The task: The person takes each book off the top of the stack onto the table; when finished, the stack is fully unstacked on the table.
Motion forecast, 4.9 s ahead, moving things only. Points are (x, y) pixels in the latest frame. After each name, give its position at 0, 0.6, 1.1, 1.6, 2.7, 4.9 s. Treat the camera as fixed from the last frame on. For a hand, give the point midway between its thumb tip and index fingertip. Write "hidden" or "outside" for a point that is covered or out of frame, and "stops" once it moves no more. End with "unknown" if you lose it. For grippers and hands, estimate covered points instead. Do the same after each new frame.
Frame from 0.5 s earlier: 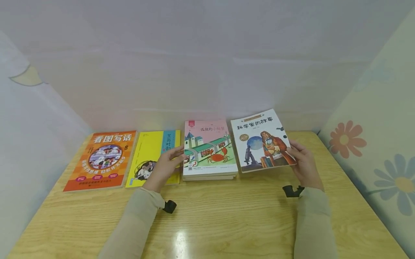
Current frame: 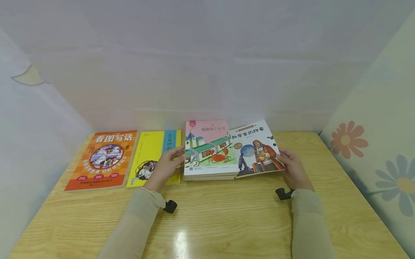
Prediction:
pink book with crab illustration: (209, 147) (209, 147) (209, 147) (210, 147) (219, 150) (293, 152)
right hand: (269, 151) (269, 155) (251, 148) (226, 155) (240, 153) (311, 159)

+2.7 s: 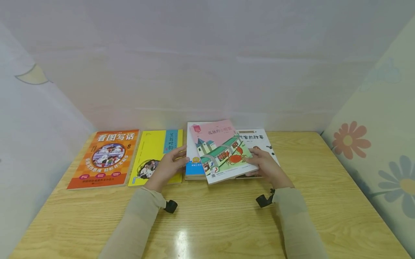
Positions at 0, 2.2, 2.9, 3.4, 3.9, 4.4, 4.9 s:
pink book with crab illustration: (220, 150) (294, 152) stops
white and blue 400 book: (194, 158) (194, 158) (194, 158) (194, 158) (209, 151) stops
right hand: (241, 153) (312, 159) (288, 148) (248, 151) (229, 153) stops

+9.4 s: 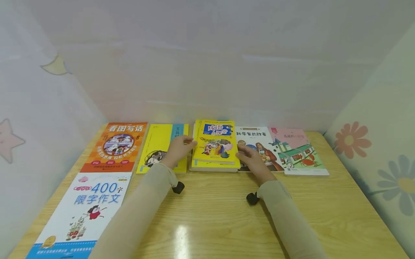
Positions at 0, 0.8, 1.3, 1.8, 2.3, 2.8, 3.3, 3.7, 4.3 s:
small yellow idiom book with blue title: (216, 142) (208, 142) (207, 146) (200, 146) (175, 164) (155, 200) (148, 211) (149, 209) (156, 216)
left hand: (189, 141) (188, 145) (183, 148) (175, 150) (149, 168) (126, 202) (121, 216) (122, 215) (127, 184)

